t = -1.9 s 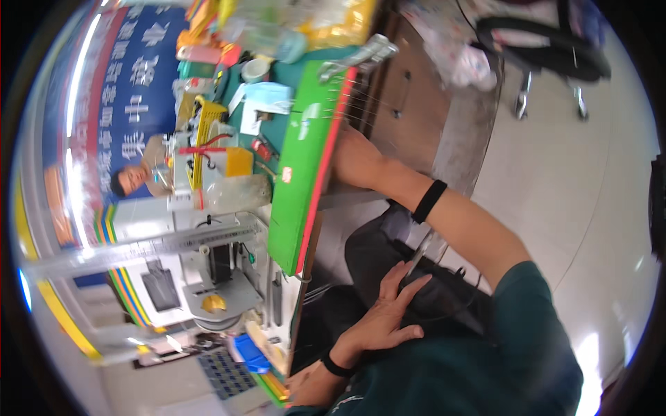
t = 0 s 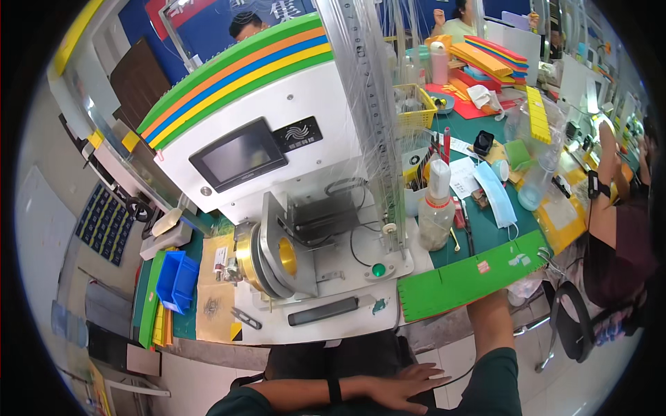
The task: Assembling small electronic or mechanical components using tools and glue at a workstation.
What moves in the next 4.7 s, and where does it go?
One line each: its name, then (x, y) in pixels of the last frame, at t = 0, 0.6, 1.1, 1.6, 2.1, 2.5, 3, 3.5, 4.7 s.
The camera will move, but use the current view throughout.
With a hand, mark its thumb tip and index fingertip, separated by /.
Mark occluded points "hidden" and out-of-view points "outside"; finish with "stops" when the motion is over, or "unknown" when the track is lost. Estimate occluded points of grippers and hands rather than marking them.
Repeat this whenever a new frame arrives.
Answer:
yellow blade case: hidden hidden hidden hidden hidden hidden (497, 320) (448, 347) outside
right hand: (416, 196)/(414, 185) (437, 192)/(437, 182) (444, 189)/(446, 179) (451, 189)/(455, 179) (462, 220)/(465, 210) (484, 281)/(490, 274) (504, 329)/(512, 330) (466, 363)/(476, 364) outside

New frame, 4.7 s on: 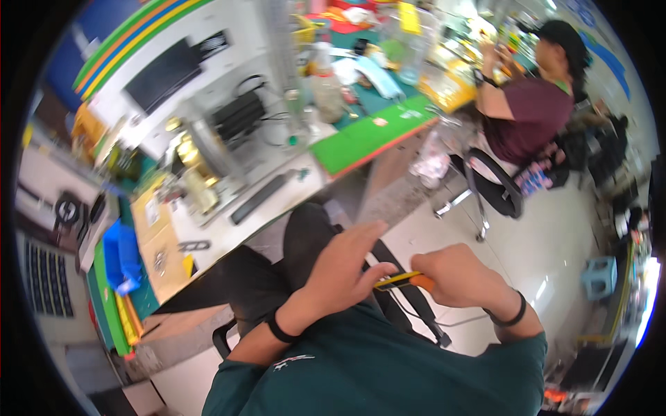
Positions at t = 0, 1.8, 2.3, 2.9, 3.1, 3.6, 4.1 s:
yellow blade case: (396, 280) (353, 273) (371, 285) (256, 244) (233, 228) (233, 241) (223, 248)
small yellow case cap: hidden hidden hidden (269, 220) (241, 196) (241, 230) (231, 236)
left hand: (389, 267)/(383, 228) (351, 271)/(349, 279) (365, 290)/(365, 286) (263, 266)/(258, 243) (246, 241)/(236, 226) (242, 246)/(245, 240) (234, 253)/(234, 246)
right hand: (421, 283)/(422, 275) (522, 408)/outside outside (235, 223)/(246, 194) (223, 206)/(225, 208) (229, 215)/(233, 222) (217, 221)/(224, 231)

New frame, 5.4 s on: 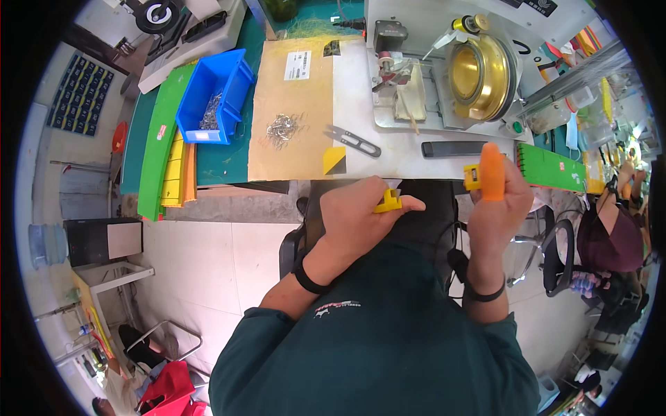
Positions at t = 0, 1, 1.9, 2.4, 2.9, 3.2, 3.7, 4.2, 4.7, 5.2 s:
yellow blade case: (386, 203) (392, 197) (375, 198) (390, 204) (376, 196) stops
small yellow case cap: (472, 177) (465, 189) (455, 189) (449, 189) (451, 188) (452, 194) (455, 189) (452, 186) (458, 191) (458, 199)
steel snap-off blade: hidden (420, 190) (413, 192) (409, 195) (410, 189) (409, 183) (411, 184) (408, 189) (411, 184) (410, 180)
left hand: (418, 204)/(387, 195) (401, 209)/(394, 195) (398, 197)/(382, 209) (394, 189)/(383, 210) (394, 195)/(372, 205) (389, 192)/(363, 201) (389, 193)/(365, 201) (397, 197)/(372, 205) (391, 191)/(369, 203) (391, 191)/(371, 198)
right hand: (482, 154)/(477, 179) (437, 178)/(440, 179) (430, 180)/(429, 186) (424, 188)/(428, 194) (426, 187)/(424, 189) (427, 189)/(430, 174) (424, 185)/(434, 175) (422, 191)/(433, 187) (428, 187)/(433, 176) (427, 187)/(435, 177)

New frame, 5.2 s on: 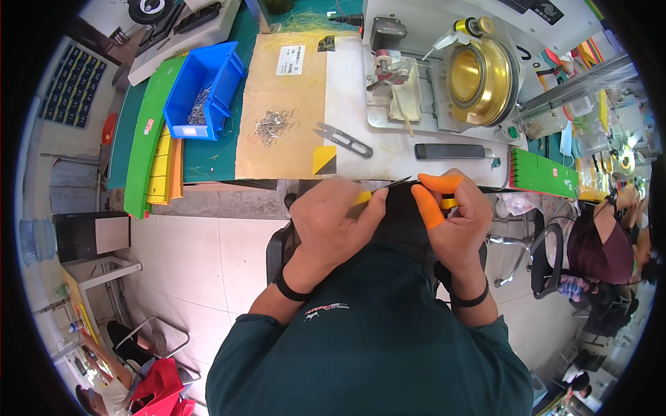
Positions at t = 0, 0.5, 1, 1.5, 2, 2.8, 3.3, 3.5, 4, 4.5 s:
yellow blade case: (362, 198) (367, 193) (310, 196) (344, 183) (386, 212) (393, 207) (381, 204) (385, 198) (384, 201) (380, 242)
small yellow case cap: (450, 203) (493, 175) (449, 194) (436, 207) (443, 197) (419, 200) hidden hidden hidden hidden
steel snap-off blade: (401, 182) (425, 183) (412, 157) (401, 165) stops
left hand: (380, 194)/(360, 200) (384, 201)/(372, 196) (296, 184)/(312, 182) (347, 184)/(356, 180) (397, 214)/(395, 215) (404, 218)/(404, 213) (387, 209)/(393, 207) (390, 203)/(395, 201) (391, 202)/(391, 201) (380, 243)/(378, 239)
right hand: (418, 190)/(427, 181) (459, 176)/(466, 175) (450, 171)/(444, 175) (443, 193)/(434, 183) (461, 188)/(445, 173) (434, 189)/(418, 178) (403, 189)/(387, 178) (406, 188)/(390, 175) (406, 188)/(389, 174) (399, 242)/(386, 235)

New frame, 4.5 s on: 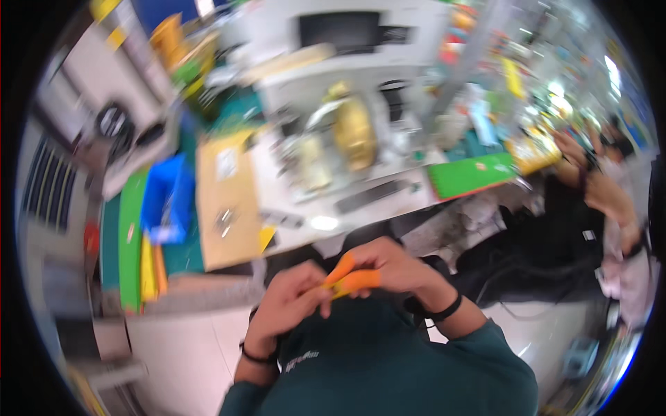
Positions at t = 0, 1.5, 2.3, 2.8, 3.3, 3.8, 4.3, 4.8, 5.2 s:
yellow blade case: (330, 288) (295, 254) (384, 214) (433, 201) (445, 196) (411, 193) (399, 188) hidden hidden
dark grey utility knife: (367, 197) (367, 197) (367, 197) (382, 194) (389, 205) (358, 242) (349, 240) (342, 229) (378, 202)
left hand: (330, 289)/(329, 287) (232, 245)/(234, 252) (309, 239)/(304, 239) (374, 213)/(367, 209) (372, 220)/(371, 211) (338, 261)/(338, 248) (329, 261)/(325, 248) (325, 249)/(321, 237) (365, 213)/(362, 207)
right hand: (345, 283)/(334, 281) (345, 249)/(331, 253) (416, 222)/(409, 226) (458, 215)/(450, 215) (468, 212)/(460, 213) (435, 197)/(432, 204) (413, 196)/(418, 188) (405, 197)/(402, 187) (446, 200)/(451, 190)

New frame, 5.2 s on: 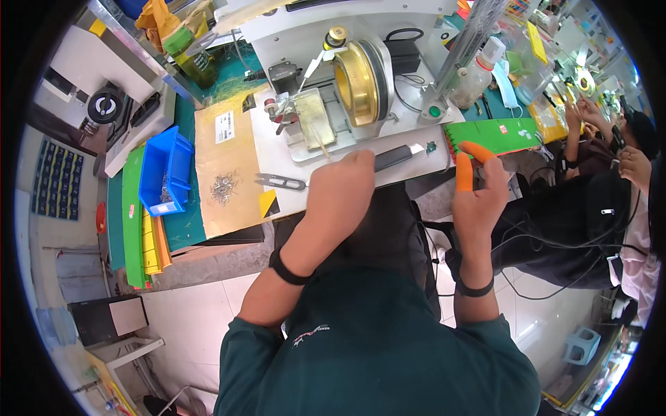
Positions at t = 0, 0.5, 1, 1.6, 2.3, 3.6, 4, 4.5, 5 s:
dark grey utility knife: (382, 161) (388, 156) (380, 158) (313, 221) (239, 224) (186, 273) (180, 275) (176, 276) (204, 257)
left hand: (368, 174)/(365, 167) (338, 188)/(335, 181) (395, 163)/(397, 157) (314, 230)/(326, 203) (213, 215)/(245, 211) (127, 238)/(174, 270) (90, 274)/(114, 285) (119, 246)/(139, 264) (191, 234)/(196, 221)
right hand: (459, 161)/(464, 150) (439, 179)/(445, 170) (431, 207)/(438, 198) (333, 238)/(320, 220) (290, 256)/(310, 256) (243, 306)/(277, 299) (275, 346)/(298, 338) (396, 150)/(405, 145) (404, 144)/(420, 129)

